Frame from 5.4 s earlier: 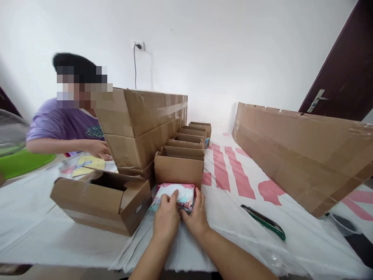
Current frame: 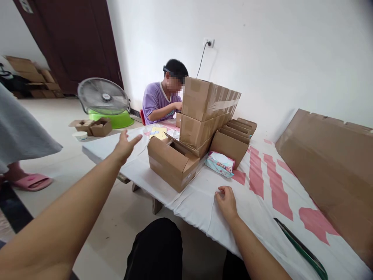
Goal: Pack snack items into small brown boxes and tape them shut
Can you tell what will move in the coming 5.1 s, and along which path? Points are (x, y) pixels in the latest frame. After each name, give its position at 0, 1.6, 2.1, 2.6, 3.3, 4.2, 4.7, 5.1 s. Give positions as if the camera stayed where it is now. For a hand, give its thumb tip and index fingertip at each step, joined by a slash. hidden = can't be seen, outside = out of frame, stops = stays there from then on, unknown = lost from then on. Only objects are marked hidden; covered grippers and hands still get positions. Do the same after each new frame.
brown cardboard box: (173, 163) (173, 163) (173, 163) (173, 163) (235, 205) (237, 207) (236, 207) (232, 206)
green utility knife: (301, 250) (301, 250) (301, 250) (286, 230) (303, 212) (309, 215) (301, 250) (301, 250)
right hand: (218, 192)/(218, 190) (263, 255)/(269, 234) (273, 252)/(274, 234) (289, 248)/(286, 234) (301, 213)/(301, 204) (300, 211)/(287, 202) (288, 208)/(283, 202) (246, 190)/(244, 191)

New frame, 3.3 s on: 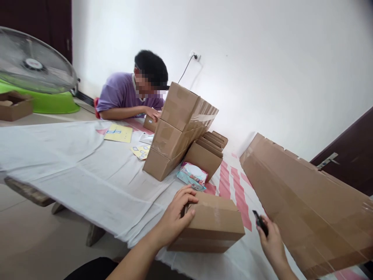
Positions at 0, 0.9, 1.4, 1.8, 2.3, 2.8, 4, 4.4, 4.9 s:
green utility knife: (261, 223) (267, 227) (259, 261) stops
left hand: (194, 210)/(198, 204) (195, 209)/(198, 198) (194, 208)/(198, 200) (194, 208)/(198, 200) (194, 207)/(198, 199) (195, 206)/(198, 198) (174, 219)/(176, 216) (174, 218)/(177, 217) (174, 217)/(179, 212)
right hand: (260, 225)/(260, 216) (261, 225)/(252, 216) (252, 222)/(248, 216) (222, 208)/(219, 209) (251, 255)/(248, 258) outside (253, 240)/(253, 220) (251, 242)/(252, 222) (250, 246)/(252, 223)

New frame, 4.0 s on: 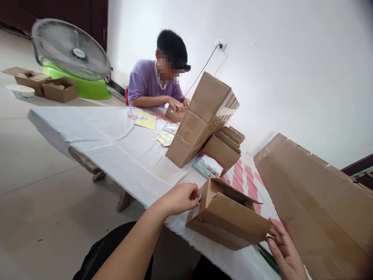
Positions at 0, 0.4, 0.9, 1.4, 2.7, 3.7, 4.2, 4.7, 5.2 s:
brown cardboard box: (228, 216) (229, 217) (229, 216) (229, 216) (231, 218) (252, 239) (250, 231) (264, 218) (256, 205)
white Super Meal snack pouch: hidden hidden hidden hidden hidden hidden hidden (242, 198) (299, 178)
left hand: (196, 203)/(197, 200) (196, 202)/(198, 202) (195, 201)/(199, 198) (196, 200)/(199, 196) (197, 205)/(201, 199) (231, 253)/(241, 266) (227, 227)/(240, 233) (221, 202)/(229, 202) (203, 179)/(203, 173)
right hand: (271, 237)/(270, 220) (270, 239)/(270, 221) (268, 243)/(270, 222) (267, 241)/(270, 222) (266, 240)/(270, 222) (242, 259)/(234, 230) (239, 219)/(239, 218) (254, 192)/(254, 197) (343, 191)/(331, 200)

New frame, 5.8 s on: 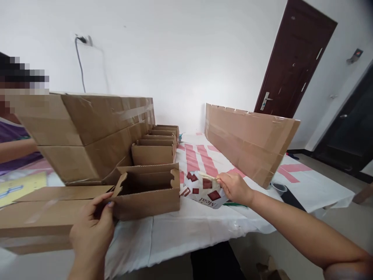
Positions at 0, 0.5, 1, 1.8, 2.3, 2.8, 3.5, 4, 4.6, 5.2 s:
brown cardboard box: (147, 193) (154, 159) stops
white Super Meal snack pouch: (205, 190) (210, 209) (209, 217) (175, 156) (160, 213) (162, 203) (158, 197) (152, 195) (149, 184) (151, 177)
left hand: (113, 200)/(112, 192) (176, 214)/(172, 196) (195, 223)/(190, 207) (162, 161)/(155, 159) (148, 218)/(138, 214) unknown
right hand: (218, 179)/(216, 183) (210, 198)/(210, 200) (221, 230)/(214, 212) (187, 164)/(183, 156) (176, 214)/(176, 205) (174, 221)/(179, 197) (177, 224)/(177, 199) (174, 230)/(169, 211) (173, 230)/(168, 217) (173, 230)/(168, 221)

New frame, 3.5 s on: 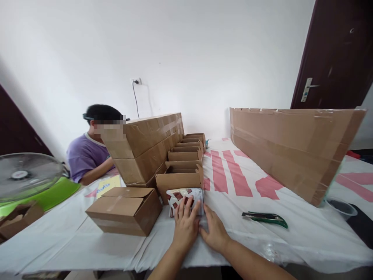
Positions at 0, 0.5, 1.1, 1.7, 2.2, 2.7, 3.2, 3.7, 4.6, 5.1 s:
brown cardboard box: (124, 210) (124, 210) (124, 210) (124, 210) (124, 210) (124, 210) (123, 212) (182, 229) (204, 230) (205, 230)
green utility knife: (266, 219) (266, 219) (266, 219) (266, 219) (266, 219) (266, 219) (266, 219) (266, 219) (253, 220) (259, 217)
white Super Meal snack pouch: (185, 201) (181, 199) (179, 188) (181, 182) (179, 179) stops
left hand: (190, 217)/(198, 201) (183, 211)/(189, 198) (186, 200)/(185, 187) (191, 200)/(191, 188) (189, 201)/(188, 191) (133, 203)/(139, 197) (89, 218)/(92, 214) (111, 207)/(112, 206) (175, 217)/(180, 206) (176, 215)/(182, 207)
right hand: (203, 230)/(203, 205) (200, 236)/(196, 217) (200, 236)/(195, 222) (199, 236)/(195, 226) (200, 233)/(196, 226) (167, 250)/(177, 215) (135, 228)/(151, 189) (208, 239)/(204, 199) (252, 226)/(247, 213) (265, 219)/(260, 212)

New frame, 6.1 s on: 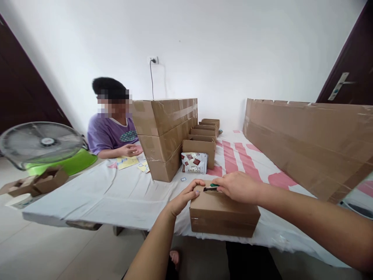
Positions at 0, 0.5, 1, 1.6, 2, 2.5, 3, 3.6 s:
green utility knife: (219, 187) (286, 195) (278, 215) (278, 215) (278, 215) (278, 215) (278, 215) hidden
left hand: (199, 192)/(203, 186) (199, 193)/(203, 186) (200, 191)/(203, 184) (199, 192)/(203, 182) (195, 186)/(204, 180) (197, 186)/(204, 178) (199, 188)/(203, 178) (200, 188)/(203, 179)
right hand: (219, 188)/(216, 188) (274, 194)/(274, 198) (268, 199)/(264, 195) (223, 187)/(216, 178) (226, 187)/(213, 185) (223, 185)/(218, 184) (237, 208)/(233, 209) (223, 200)/(222, 201)

